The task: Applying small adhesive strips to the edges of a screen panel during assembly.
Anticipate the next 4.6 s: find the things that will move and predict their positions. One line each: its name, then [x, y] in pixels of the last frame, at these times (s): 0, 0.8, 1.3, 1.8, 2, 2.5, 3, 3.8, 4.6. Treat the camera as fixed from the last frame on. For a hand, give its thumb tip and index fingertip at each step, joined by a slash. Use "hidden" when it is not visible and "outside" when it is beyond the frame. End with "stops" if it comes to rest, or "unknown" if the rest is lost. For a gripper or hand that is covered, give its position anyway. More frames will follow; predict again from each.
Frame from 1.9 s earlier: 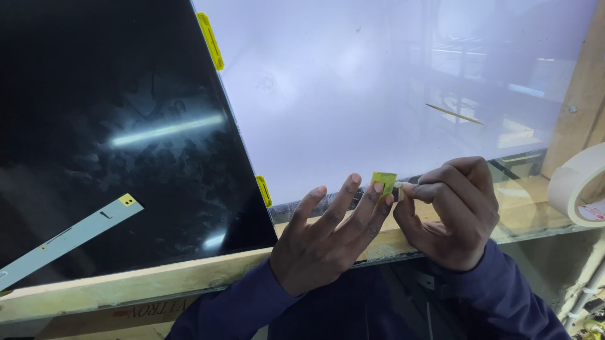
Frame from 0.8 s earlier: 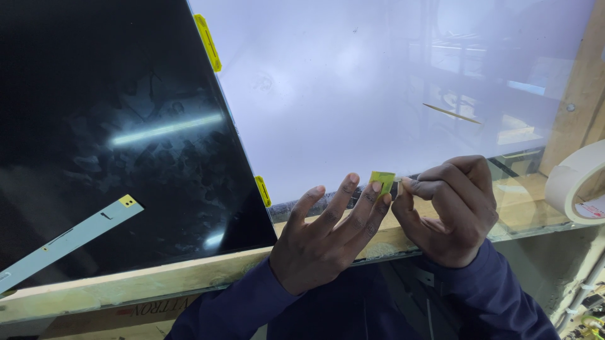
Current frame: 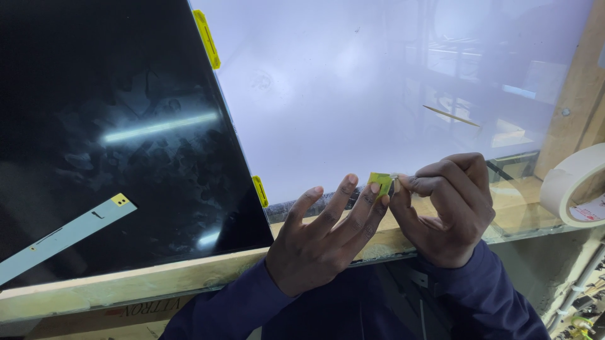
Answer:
small white cotton wad: [395, 176] [388, 183] [407, 189] [397, 189] [386, 191] [383, 192] [396, 192] [382, 195] [382, 200]
right hand: [397, 174]/[410, 193] [387, 182]/[401, 196] [412, 186]/[419, 198] [402, 186]/[407, 199] [389, 189]/[397, 201] [383, 191]/[393, 202] [398, 189]/[406, 201] [382, 193]/[392, 203] [384, 197]/[392, 208]

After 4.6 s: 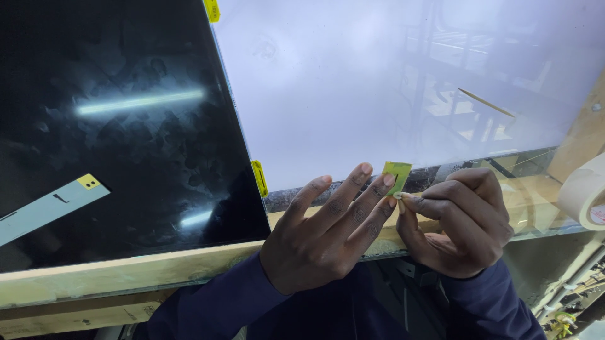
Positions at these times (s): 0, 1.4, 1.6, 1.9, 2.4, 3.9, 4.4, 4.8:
small yellow-green flexible film strip: [396, 178] [418, 214] [427, 220] [427, 224] [416, 215] [402, 191] [403, 191] [398, 188]
small white cotton wad: [399, 195] outside outside outside outside [410, 204] [419, 205] [421, 201]
left hand: [378, 218]/[394, 199] [430, 201]/[408, 203] [439, 195]/[399, 218] [412, 219]/[410, 225] [360, 214]/[421, 219] [378, 231]/[390, 208] [377, 231]/[398, 202] [375, 228]/[399, 196]
right hand: [403, 193]/[409, 206] outside outside outside outside [414, 200]/[419, 216] [424, 201]/[429, 216] [427, 195]/[431, 213]

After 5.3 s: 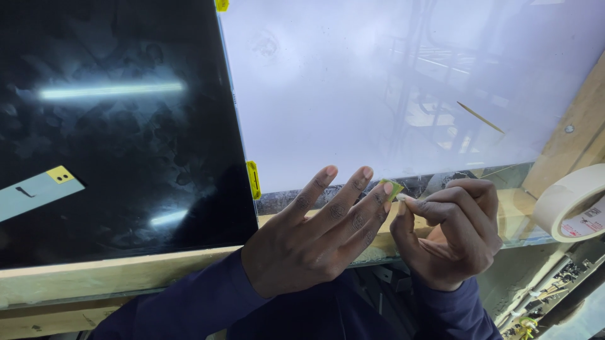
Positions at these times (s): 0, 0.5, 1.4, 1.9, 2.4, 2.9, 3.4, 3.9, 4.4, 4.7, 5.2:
small white cotton wad: [401, 196] [392, 193] [395, 193] [397, 192] [408, 192] [410, 188] [405, 188] [399, 188] [400, 188] [401, 188] [397, 195]
right hand: [407, 190]/[408, 208] [394, 188]/[400, 203] [396, 186]/[404, 203] [401, 189]/[405, 204] [415, 189]/[418, 205] [417, 184]/[420, 202] [413, 185]/[415, 202] [400, 183]/[406, 200] [403, 185]/[407, 198] [407, 186]/[409, 199] [399, 193]/[404, 205]

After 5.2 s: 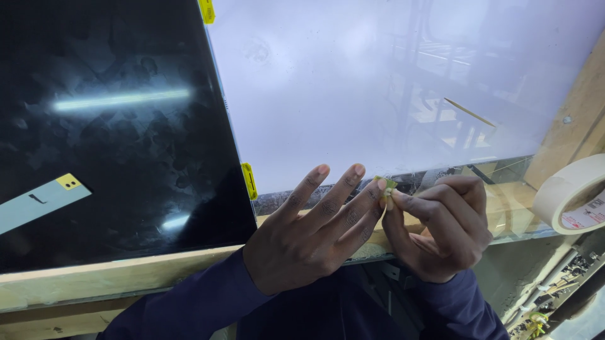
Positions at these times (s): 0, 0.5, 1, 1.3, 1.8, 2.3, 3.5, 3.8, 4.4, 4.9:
small white cotton wad: [389, 192] [389, 195] [411, 201] [388, 192] [397, 194] [394, 195] [394, 200] [388, 204] [402, 204] [393, 201]
left hand: [368, 221]/[383, 198] [368, 220]/[384, 198] [366, 223]/[382, 208] [366, 224]/[383, 204] [368, 219]/[383, 205] [370, 220]/[381, 204] [368, 220]/[381, 207] stops
right hand: [391, 189]/[396, 201] [392, 194]/[399, 205] [415, 196]/[420, 210] [389, 189]/[398, 199] [405, 192]/[408, 205] [401, 192]/[403, 204] [401, 199]/[404, 211] [390, 204]/[398, 213] [409, 202]/[412, 209] [397, 194]/[402, 210]

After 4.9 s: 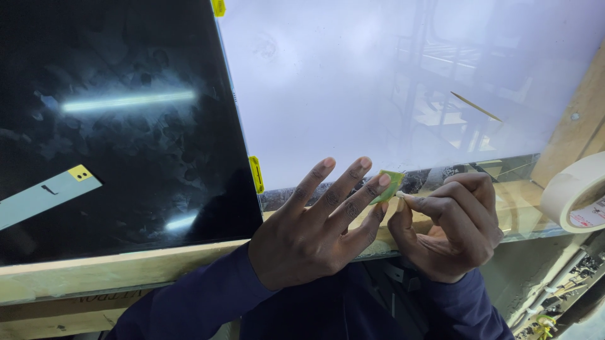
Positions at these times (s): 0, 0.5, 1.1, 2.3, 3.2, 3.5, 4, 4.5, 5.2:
small yellow-green flexible film strip: [388, 186] [389, 186] [388, 183] [390, 183] [390, 195] [388, 203] stops
small white cotton wad: [400, 195] [404, 192] [389, 194] [390, 193] [449, 250] [451, 293] [451, 339] [447, 325] [438, 265]
left hand: [378, 218]/[389, 202] [375, 224]/[395, 204] [375, 218]/[385, 196] [376, 215]/[385, 199] [376, 221]/[401, 221] outside outside outside/[453, 332] [400, 271]/[419, 271]
right hand: [405, 188]/[409, 204] [409, 189]/[415, 204] [391, 194]/[400, 204] [395, 192]/[398, 202] [453, 250]/[457, 256] [462, 292]/[458, 300] [454, 325]/[442, 324] [441, 322]/[446, 301] [444, 269]/[443, 264]

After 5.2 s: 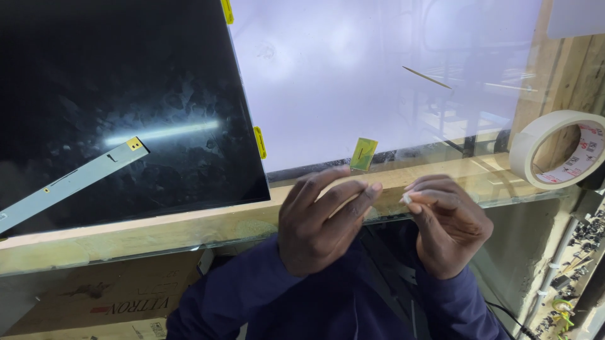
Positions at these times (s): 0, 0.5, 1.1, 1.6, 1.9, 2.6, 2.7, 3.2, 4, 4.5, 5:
small yellow-green flexible film strip: [363, 154] [362, 146] [359, 142] stops
small white cotton wad: [406, 198] [368, 155] [364, 152] [360, 152] [369, 152] [361, 156] [360, 154] [361, 158] [365, 157] [367, 156] [360, 160]
left hand: [369, 195]/[379, 187] [345, 174]/[360, 158] [341, 171]/[356, 153] [339, 170]/[354, 154] [342, 168]/[355, 156] [340, 168]/[350, 157] stops
right hand: [409, 199]/[410, 199] [372, 151]/[373, 155] [364, 150]/[370, 159] [362, 149]/[367, 158] [373, 149]/[376, 157] [362, 154]/[366, 163] [360, 153]/[365, 159] [363, 156]/[367, 167] [369, 157]/[371, 165] [372, 155]/[374, 161] [361, 160]/[368, 168]

